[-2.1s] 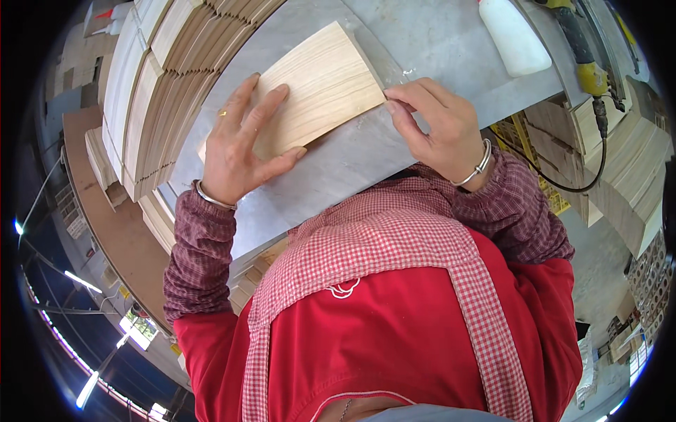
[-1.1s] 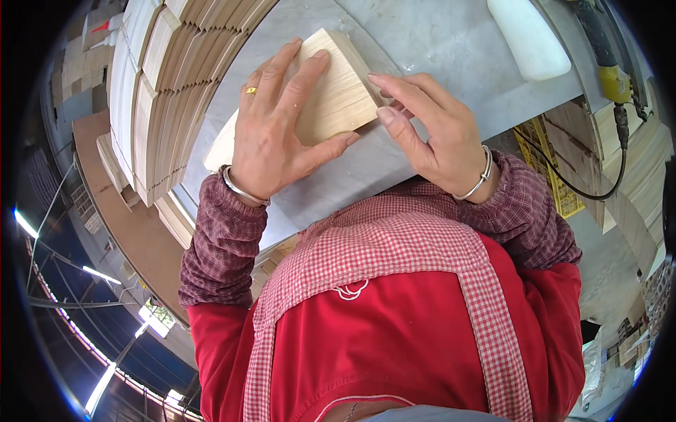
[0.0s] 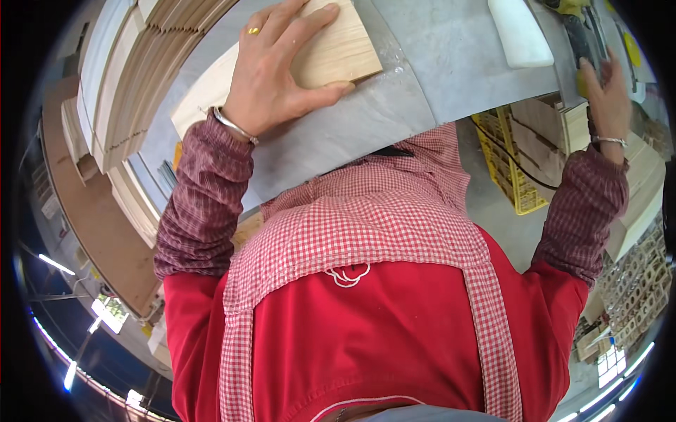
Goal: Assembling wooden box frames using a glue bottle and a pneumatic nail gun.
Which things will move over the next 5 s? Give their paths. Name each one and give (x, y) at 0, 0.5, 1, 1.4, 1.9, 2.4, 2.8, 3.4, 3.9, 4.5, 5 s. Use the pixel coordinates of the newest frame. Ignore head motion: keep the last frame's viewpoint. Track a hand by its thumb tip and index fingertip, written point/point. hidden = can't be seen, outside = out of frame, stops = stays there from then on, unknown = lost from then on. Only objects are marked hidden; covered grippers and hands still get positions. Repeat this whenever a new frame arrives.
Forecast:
light wooden box with base panel: (280, 65) (268, 80) (264, 75) (270, 76) (271, 77) (271, 79) (272, 79) (269, 80) (267, 78) (265, 80) (255, 82)
yellow pneumatic nail gun: (576, 26) (606, 42) (323, 142) (168, 63) (200, 13) (201, 30) (212, 69) (261, 78) (269, 159) (284, 180) (290, 159)
left hand: (348, 83)/(342, 9) (355, 75)/(337, 5) (360, 71)/(341, 4) (361, 67)/(342, 6) (362, 64)/(343, 8) (362, 67)/(345, 9) (361, 66)/(345, 6) (358, 69)/(344, 6) (366, 74)/(343, 8) (362, 72)/(333, 3) (246, 131)/(212, 77)
right hand: (587, 59)/(603, 43) (601, 54)/(608, 48) (477, 133)/(474, 93) (435, 8)/outside (459, 1)/(476, 7) (459, 14)/(468, 7) (494, 57)/(493, 35) (501, 86)/(495, 56) (509, 141)/(499, 101) (489, 153)/(485, 130) (505, 131)/(497, 98)

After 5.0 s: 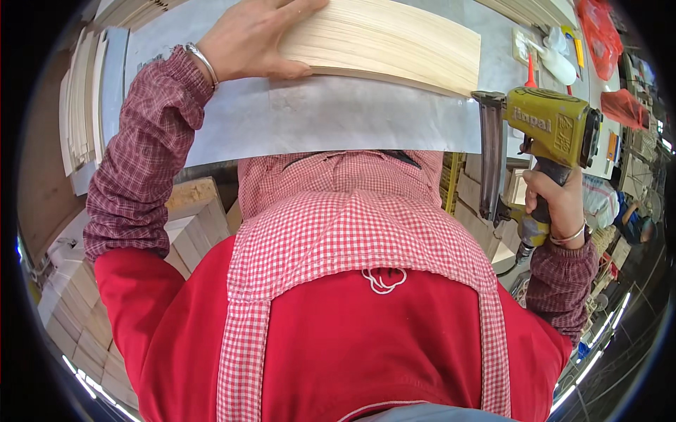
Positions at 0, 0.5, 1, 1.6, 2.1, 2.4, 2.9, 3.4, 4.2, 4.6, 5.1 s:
light wooden box with base panel: (364, 37) (406, 45) (421, 45) (432, 44) (444, 94) (443, 109) (443, 110) (435, 129) (459, 152) (456, 149) (451, 148)
yellow pneumatic nail gun: (544, 146) (542, 135) (539, 137) (544, 137) (551, 131) (549, 133) (544, 135) (543, 133) (527, 137) (527, 135) (510, 139)
left hand: (312, 71)/outside (372, 79)/(377, 13) (390, 80)/(396, 11) (400, 77)/(408, 11) (401, 112)/(424, 61) (405, 127)/(431, 78) (404, 126)/(429, 76) (417, 153)/(430, 133) (438, 176)/(451, 160) (438, 174)/(450, 160) (436, 174)/(445, 162)
right hand: (530, 175)/(527, 156) (524, 173)/(522, 155) (520, 177)/(520, 159) (522, 175)/(520, 152) (532, 164)/(530, 151) (530, 167)/(529, 155) (527, 170)/(527, 155) (526, 170)/(527, 151) (513, 181)/(512, 151) (513, 185)/(514, 163) (503, 194)/(501, 159)

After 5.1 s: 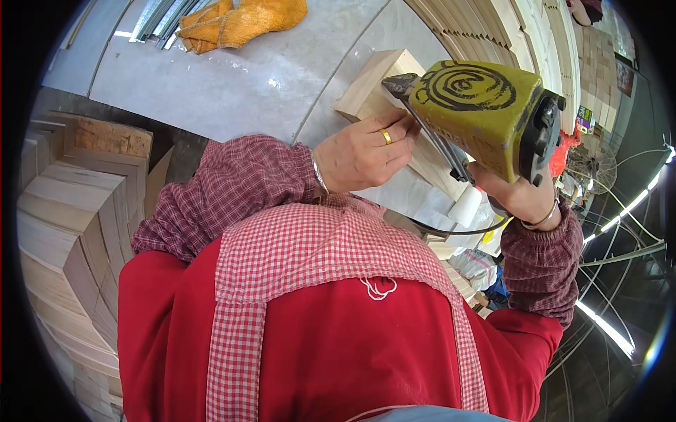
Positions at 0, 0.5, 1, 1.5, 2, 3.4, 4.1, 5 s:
light wooden box with base panel: (423, 127) (409, 92) (405, 82) (413, 80) (413, 101) hidden (36, 266) (38, 270)
yellow pneumatic nail gun: (488, 121) (455, 127) (448, 119) (555, 177) (532, 198) hidden (529, 206) (529, 206)
left hand: (400, 151)/(414, 140) (387, 159)/(399, 152) (384, 155)/(394, 145) (371, 117)/(393, 102) (384, 119)/(451, 88) unknown
right hand: (475, 172)/(477, 138) (467, 181)/(464, 156) (469, 173)/(466, 138) (523, 188)/(530, 186) (505, 197)/(518, 201) (266, 163)/(223, 107) (359, 121)/(341, 86) (517, 161)/(512, 139)

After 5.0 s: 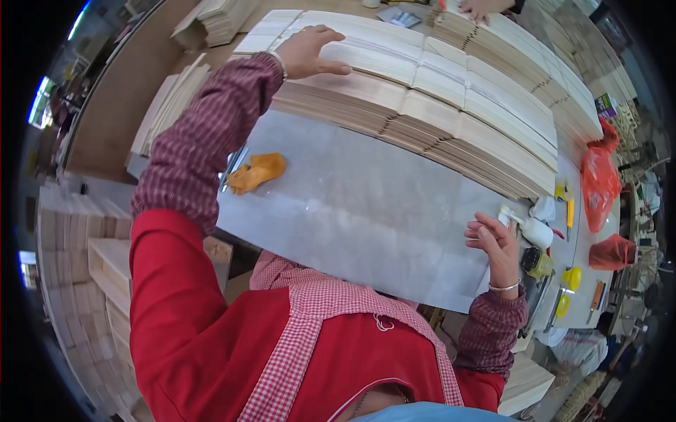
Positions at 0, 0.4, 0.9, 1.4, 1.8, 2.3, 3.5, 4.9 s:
grooved wooden strip that folds into a frame: (449, 100) (422, 59) (410, 70) (401, 126) (401, 167) (402, 182) (421, 250) (374, 202)
left hand: (345, 68)/(339, 39) (366, 61)/(355, 58) (382, 91)/(375, 91) (301, 106)/(308, 118) (316, 155)/(321, 168) (313, 157)/(323, 161) (286, 168)/(289, 164) (320, 199)/(331, 161)
right hand: (480, 232)/(476, 216) (536, 178)/(526, 165) (530, 134)/(519, 134) (527, 179)/(516, 172) (524, 212)/(515, 203) (504, 228)/(495, 220) (486, 258)/(503, 229) (394, 230)/(399, 189)

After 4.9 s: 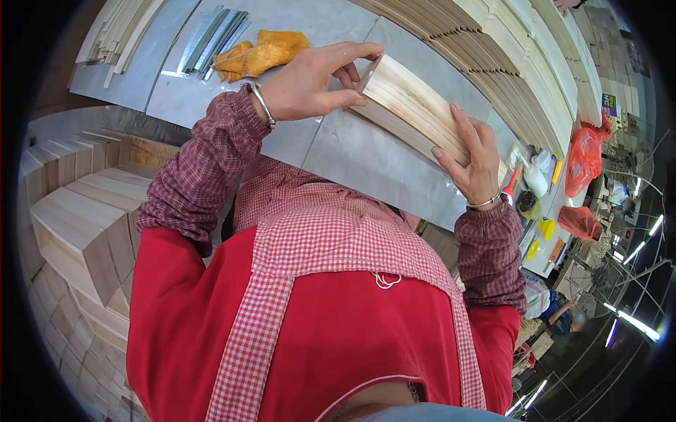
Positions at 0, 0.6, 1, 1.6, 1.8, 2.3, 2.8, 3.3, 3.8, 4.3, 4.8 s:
yellow pneumatic nail gun: (527, 208) (527, 208) (527, 208) (523, 211) (524, 215) (561, 214) (496, 94) (477, 83) (480, 109) (476, 117) (556, 184)
grooved wooden strip that folds into a frame: (428, 116) (424, 119) (421, 121) (422, 125) (429, 126) (430, 124) (442, 128) (440, 128) (436, 123) (430, 125) (430, 126)
left hand: (353, 98)/(380, 54) (361, 109)/(387, 59) (361, 107)/(386, 60) (347, 101)/(373, 52) (354, 103)/(379, 57) (370, 111)/(391, 61) (379, 114)/(398, 66) (378, 115)/(398, 68) (379, 112)/(400, 66) (379, 113)/(401, 66) (371, 109)/(392, 62)
right hand: (434, 151)/(452, 108) (432, 152)/(450, 109) (431, 148)/(449, 107) (503, 234)/(520, 229) (507, 227)/(523, 224) (548, 235)/(551, 225) (498, 155)/(505, 157) (486, 146)/(493, 143) (480, 189)/(492, 147) (479, 193)/(482, 156) (540, 218)/(543, 215)

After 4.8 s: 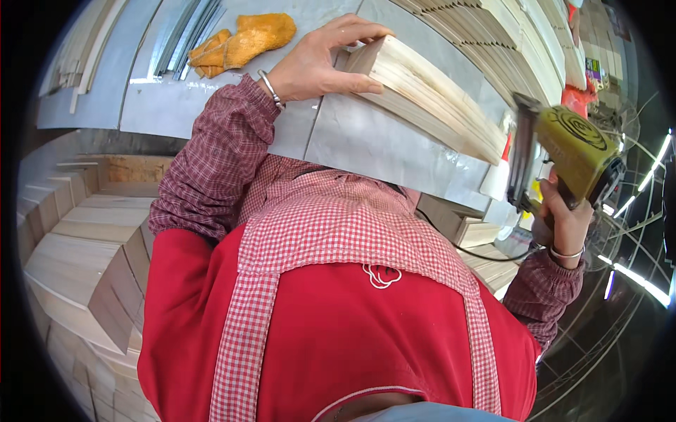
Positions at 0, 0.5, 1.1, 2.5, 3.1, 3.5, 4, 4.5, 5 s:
yellow pneumatic nail gun: (565, 160) (529, 188) (526, 177) stops
grooved wooden strip that folds into a frame: (428, 100) (418, 105) (414, 95) stops
white glue bottle with red nozzle: (497, 175) (497, 175) (497, 175) (453, 98) (472, 65) (485, 75) (515, 124) (523, 154) (514, 179)
left hand: (372, 88)/(393, 37) (370, 38)/(365, 26) (331, 22)/(331, 37) (314, 76)/(318, 70) (314, 80)/(318, 71) (312, 79)/(316, 71) (304, 77)/(307, 69) (298, 76)/(302, 67) (300, 73)/(303, 64)
right hand: (546, 188)/(547, 185) (512, 199)/(522, 200) (502, 182)/(516, 182) (484, 102)/(482, 82) (497, 68)/(503, 55) (509, 79)/(514, 67) (533, 131)/(539, 123) (539, 163)/(542, 157) (529, 188)/(535, 181)

